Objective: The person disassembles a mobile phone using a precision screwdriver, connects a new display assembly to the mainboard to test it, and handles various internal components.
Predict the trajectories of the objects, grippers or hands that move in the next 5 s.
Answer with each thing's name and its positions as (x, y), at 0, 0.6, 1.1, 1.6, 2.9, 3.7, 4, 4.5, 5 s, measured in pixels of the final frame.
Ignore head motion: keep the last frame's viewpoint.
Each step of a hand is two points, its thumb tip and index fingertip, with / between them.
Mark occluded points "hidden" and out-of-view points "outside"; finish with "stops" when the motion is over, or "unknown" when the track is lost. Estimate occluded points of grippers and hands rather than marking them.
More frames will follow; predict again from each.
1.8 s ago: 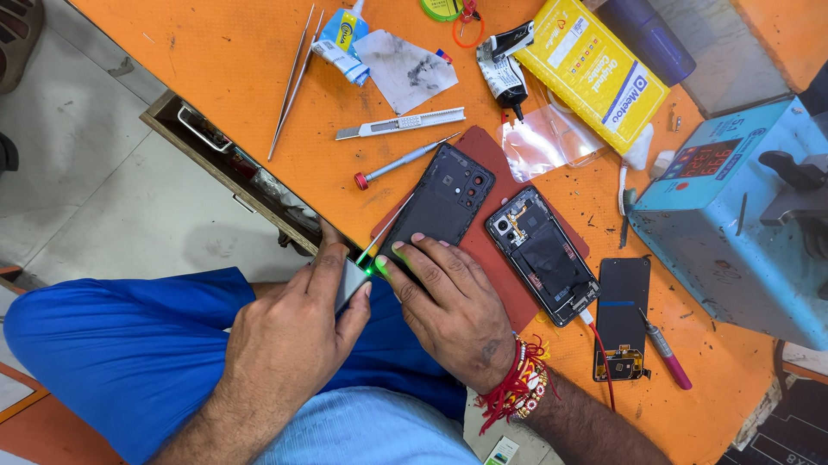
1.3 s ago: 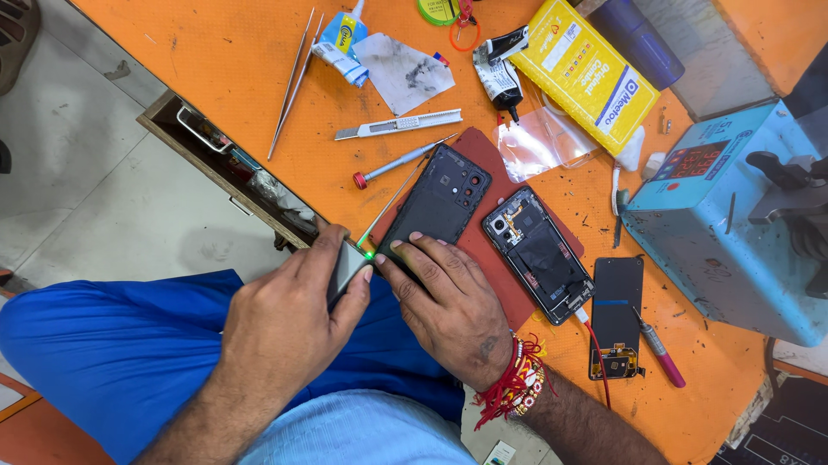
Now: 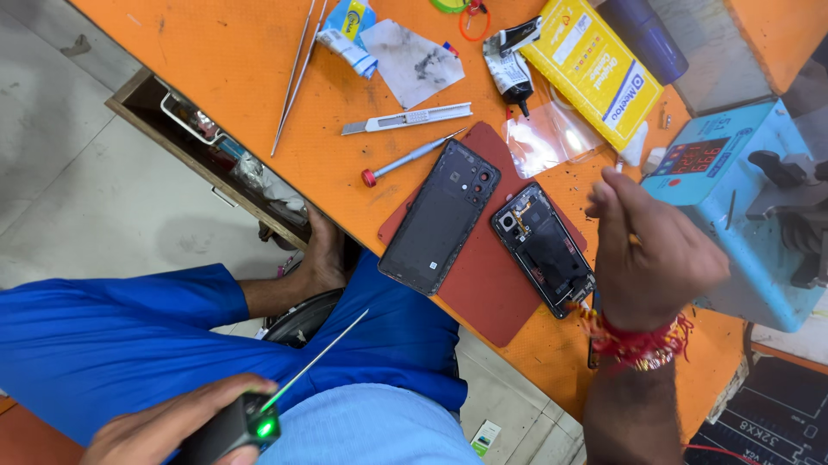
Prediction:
grey electric glue remover with green light and thin rod: (233, 433) (313, 339) (309, 335) (309, 342) (326, 305) (330, 295) (330, 292) (330, 287) (332, 285)
black phone back cover: (440, 217) (442, 212) (441, 214) (430, 231) hidden (431, 233) stops
left hand: (251, 443)/(255, 386) (346, 343)/(311, 287) (337, 340)/(300, 296) (336, 346)/(298, 295) (345, 318)/(313, 272) (345, 307)/(316, 255) (346, 303)/(317, 252) stops
right hand: (601, 182)/(607, 177) (421, 245)/(466, 134) (413, 269)/(466, 149) (411, 282)/(430, 213) unknown

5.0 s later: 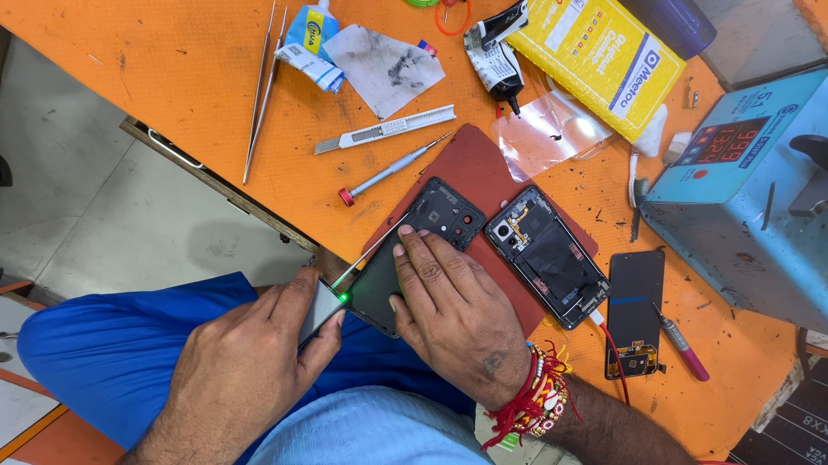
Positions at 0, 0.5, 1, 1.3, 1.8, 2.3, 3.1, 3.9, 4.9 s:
grey electric glue remover with green light and thin rod: (322, 310) (323, 306) (320, 299) (318, 301) (319, 306) (316, 299) (316, 296) (319, 291) (324, 283)
left hand: (336, 322)/(306, 271) (336, 319)/(308, 268) (337, 313)/(307, 259) (335, 316)/(306, 264) (336, 313)/(303, 266) (334, 312)/(303, 262) (334, 308)/(304, 258) (335, 303)/(306, 252) (341, 295)/(308, 248)

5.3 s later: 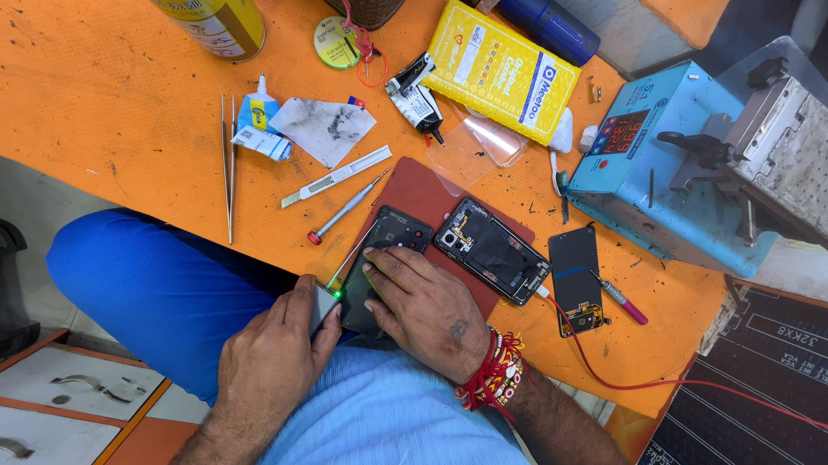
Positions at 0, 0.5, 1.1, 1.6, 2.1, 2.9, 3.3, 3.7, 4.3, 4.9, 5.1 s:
grey electric glue remover with green light and thin rod: (322, 306) (323, 301) (306, 311) (312, 376) (291, 355) (317, 319) (318, 316) (316, 314) (319, 313) (323, 314) (328, 318)
left hand: (338, 314)/(305, 278) (337, 308)/(304, 275) (327, 314)/(296, 271) (328, 397)/(333, 335) (315, 365)/(302, 319) (332, 323)/(307, 295) (334, 319)/(308, 288) (332, 319)/(306, 287) (334, 316)/(306, 285) (339, 318)/(309, 283) (342, 322)/(310, 287)
right hand: (371, 310)/(369, 270) (369, 310)/(369, 270) (371, 307)/(372, 272) (420, 329)/(412, 310) (442, 310)/(453, 304) (363, 299)/(371, 245) stops

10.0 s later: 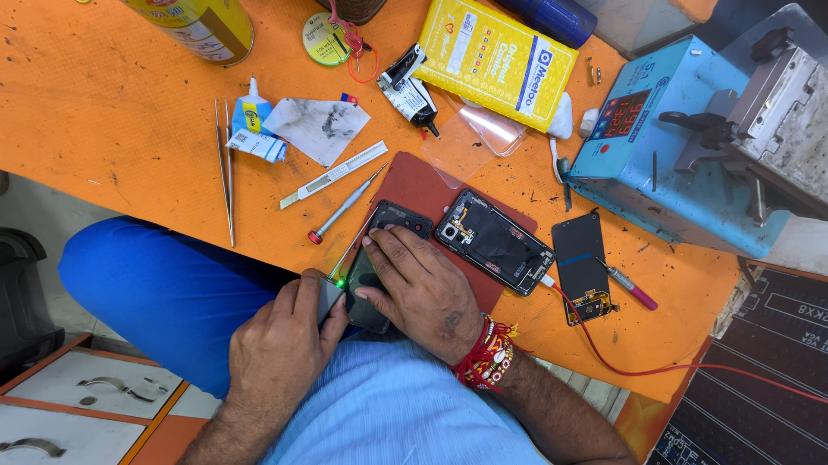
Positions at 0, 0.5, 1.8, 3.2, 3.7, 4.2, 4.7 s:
grey electric glue remover with green light and thin rod: (327, 298) (329, 296) (298, 332) (323, 344) (309, 355) (259, 351) (302, 340)
black phone back cover: (386, 266) hidden (373, 268) (386, 265) (380, 273) (380, 257) (401, 280)
left hand: (343, 304)/(309, 274) (344, 302)/(309, 271) (321, 337)/(300, 293) (337, 331)/(338, 312) (322, 350)/(338, 322) (262, 342)/(273, 309) (320, 341)/(309, 311)

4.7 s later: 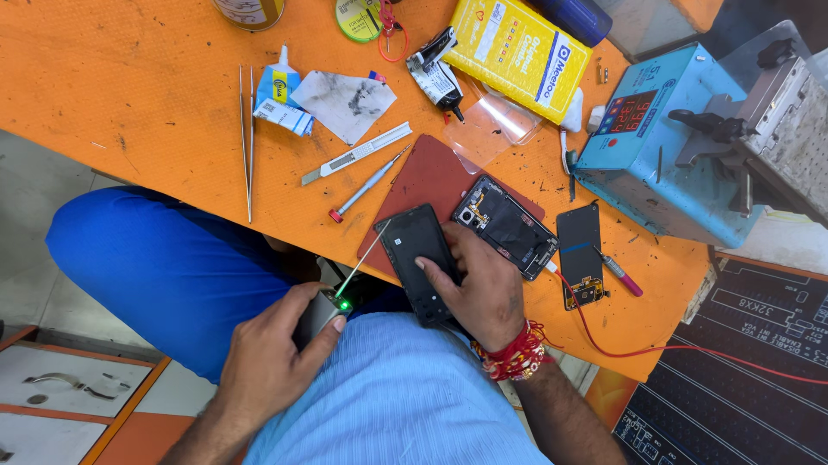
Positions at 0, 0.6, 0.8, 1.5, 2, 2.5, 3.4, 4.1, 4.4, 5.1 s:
grey electric glue remover with green light and thin rod: (320, 320) (315, 325) (299, 325) (284, 330) (325, 342) (331, 342) stops
black phone back cover: (420, 262) (414, 253) (392, 258) (406, 193) (425, 190) stops
left hand: (339, 321)/(325, 292) (334, 329)/(312, 293) (319, 328)/(297, 293) (304, 332)/(284, 299) (343, 351)/(321, 310) (349, 349)/(327, 312) stops
right hand: (422, 265)/(444, 229) (395, 277)/(412, 220) (390, 287)/(386, 225) (382, 249)/(350, 212) (400, 275)/(403, 230) stops

